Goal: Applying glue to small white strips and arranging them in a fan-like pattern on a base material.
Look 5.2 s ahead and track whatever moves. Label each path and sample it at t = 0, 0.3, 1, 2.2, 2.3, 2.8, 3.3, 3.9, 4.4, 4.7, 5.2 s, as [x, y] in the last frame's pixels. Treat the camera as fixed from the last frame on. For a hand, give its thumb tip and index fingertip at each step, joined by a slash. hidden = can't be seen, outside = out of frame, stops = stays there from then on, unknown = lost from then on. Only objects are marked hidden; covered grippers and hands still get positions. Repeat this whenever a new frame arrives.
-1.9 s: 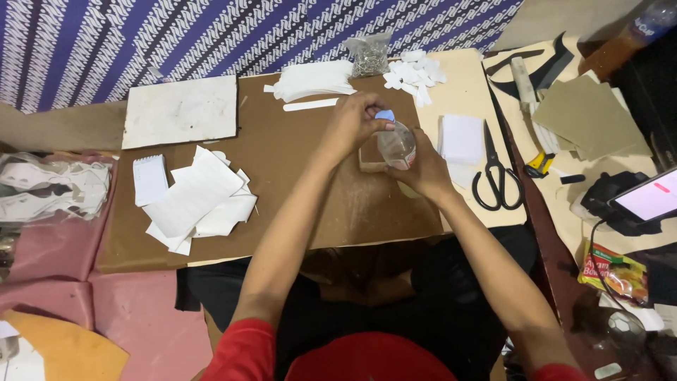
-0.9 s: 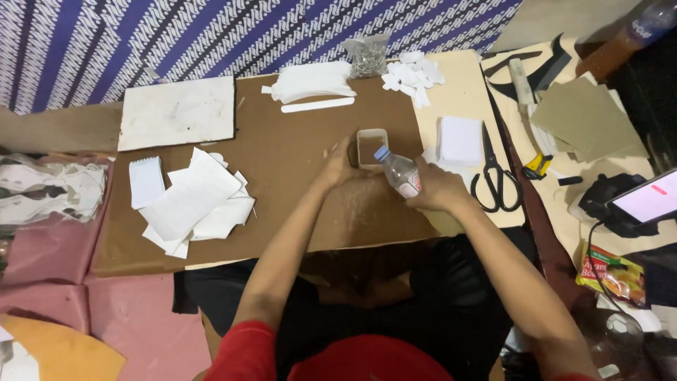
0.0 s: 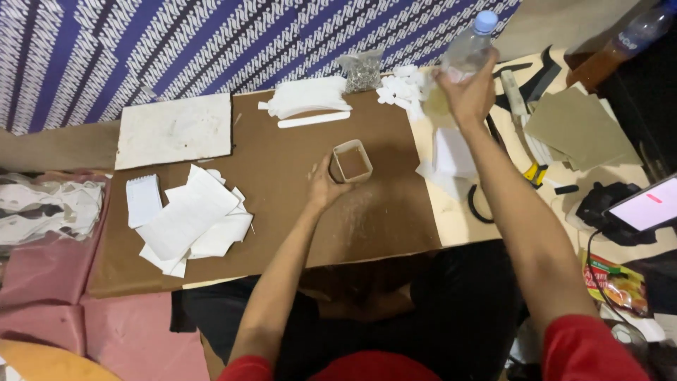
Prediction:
clear plastic bottle with blue cap: [458, 67] [477, 57] [463, 85] stops
white paper square: hidden hidden hidden hidden [444, 148] [366, 194] [366, 205] [365, 213] [363, 210] [370, 217] [369, 220]
left hand: [357, 188]/[332, 150] [354, 191]/[340, 151] [333, 191]/[332, 175] [353, 186]/[317, 168] [344, 200]/[318, 186] [356, 212]/[353, 200] [356, 222]/[356, 217] [370, 226]/[370, 227] [374, 225]/[371, 224] [368, 224]/[374, 228] [358, 223]/[369, 228]
right hand: [436, 72]/[485, 44] [454, 76]/[495, 54] [458, 117]/[492, 103] [434, 157]/[476, 131] [419, 166]/[464, 131] [358, 227]/[359, 202] [356, 235]/[360, 217] [377, 227]/[377, 227] [378, 224]/[381, 223] [365, 237]/[380, 223] [413, 200]/[420, 206]

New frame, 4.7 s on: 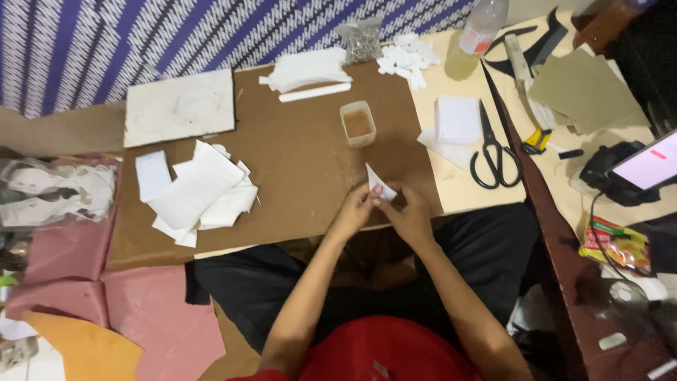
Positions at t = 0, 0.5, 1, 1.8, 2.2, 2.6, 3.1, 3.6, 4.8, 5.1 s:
small plastic glue container: [358, 124] [358, 124] [358, 124] [358, 124] [358, 124] [358, 124] [357, 126] [380, 121] stops
white paper square: [379, 184] [379, 187] [362, 180] [363, 175] [366, 176] [361, 188] [360, 188] [361, 188] [356, 184] [355, 181]
thin bunch of white paper squares: hidden [409, 172] [468, 142] [447, 131] [449, 122] stops
left hand: [378, 191]/[383, 195] [368, 189]/[378, 195] [345, 180]/[353, 170] [379, 194]/[342, 172] [365, 188]/[354, 183] [360, 207]/[355, 216] [362, 214]/[341, 161] [364, 209]/[359, 168] [342, 172]/[344, 158] [358, 194]/[350, 169]
right hand: [375, 203]/[389, 190] [422, 167]/[429, 174] [493, 139]/[500, 136] [436, 133]/[446, 126] [381, 166]/[382, 160] [378, 159]/[377, 155] [364, 149]/[361, 101] [381, 149]/[382, 98] [390, 144]/[397, 141] [392, 146]/[398, 139]

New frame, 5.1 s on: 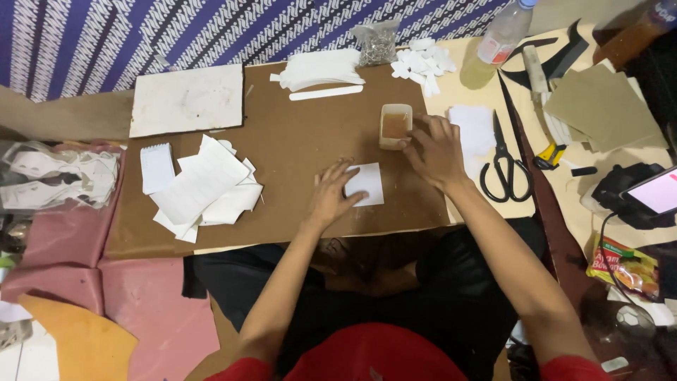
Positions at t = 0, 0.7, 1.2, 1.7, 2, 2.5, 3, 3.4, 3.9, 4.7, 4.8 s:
left hand: [365, 195]/[359, 169] [367, 198]/[363, 169] [366, 199]/[364, 169] [367, 198]/[364, 169] [368, 199]/[364, 170] [353, 182]/[354, 165] [357, 186]/[358, 168] stops
right hand: [404, 148]/[410, 141] [389, 171]/[387, 168] [387, 177]/[379, 172] [392, 176]/[382, 166] [392, 175]/[378, 167] [395, 181]/[375, 174] [392, 197]/[374, 188] [389, 205]/[376, 192] [387, 210]/[378, 192] [381, 180]/[374, 166] [383, 184]/[373, 171]

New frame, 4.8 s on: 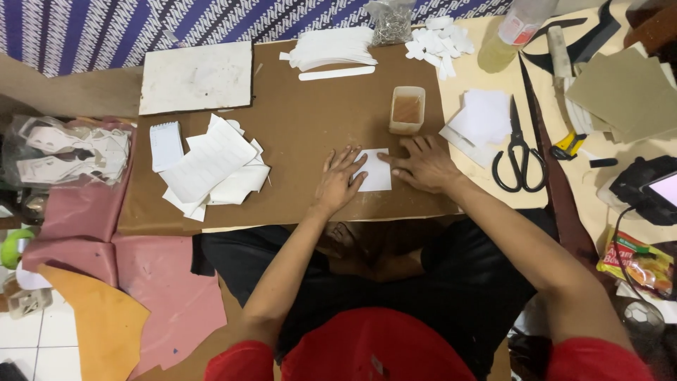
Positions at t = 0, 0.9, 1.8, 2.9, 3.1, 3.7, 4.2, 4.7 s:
left hand: [366, 175]/[367, 157] [366, 174]/[368, 155] [366, 176]/[369, 156] [331, 163]/[340, 142] stops
right hand: [393, 173]/[384, 159] [392, 168]/[388, 156] [399, 127]/[411, 104] [398, 146]/[408, 136] [372, 176]/[369, 156] [366, 173]/[361, 154] [367, 171]/[360, 156] [374, 185]/[360, 173]

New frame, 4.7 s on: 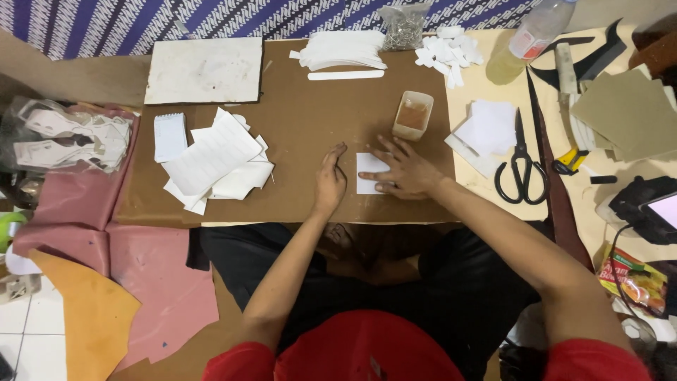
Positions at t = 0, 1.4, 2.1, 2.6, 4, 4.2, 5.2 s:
right hand: [377, 188]/[364, 176] [375, 202]/[359, 188] [372, 189]/[359, 169] [378, 207]/[365, 191] [408, 111]/[419, 111] [416, 136]/[424, 132] [383, 177]/[383, 156]

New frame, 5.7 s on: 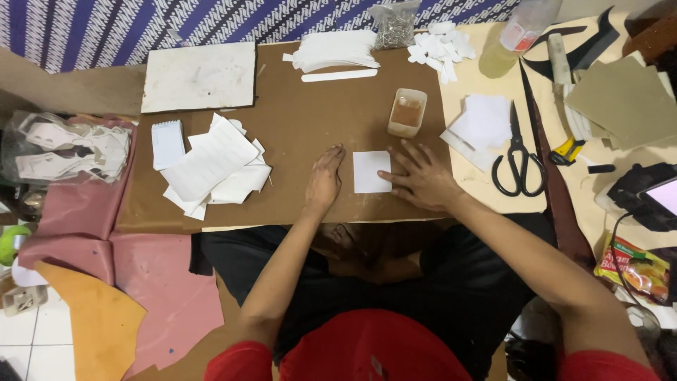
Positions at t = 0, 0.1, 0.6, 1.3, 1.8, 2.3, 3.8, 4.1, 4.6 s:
long white strip with rounded ends: [340, 75] [340, 75] [340, 75] [340, 75] [340, 75] [340, 75] [339, 88] [339, 66] [356, 199]
left hand: [335, 163]/[345, 151] [335, 164]/[345, 151] [335, 164]/[345, 152] [334, 164]/[345, 151] [335, 164]/[346, 151] [336, 163]/[347, 150] [343, 90]/[341, 85] [338, 78]/[338, 72] [371, 190]/[377, 193]
right hand: [393, 192]/[378, 175] [386, 200]/[371, 181] [376, 214]/[364, 190] [370, 178]/[368, 159] [381, 193]/[378, 171] [367, 211]/[375, 197] [435, 183]/[450, 162] [442, 178]/[463, 157] [409, 167]/[425, 163]

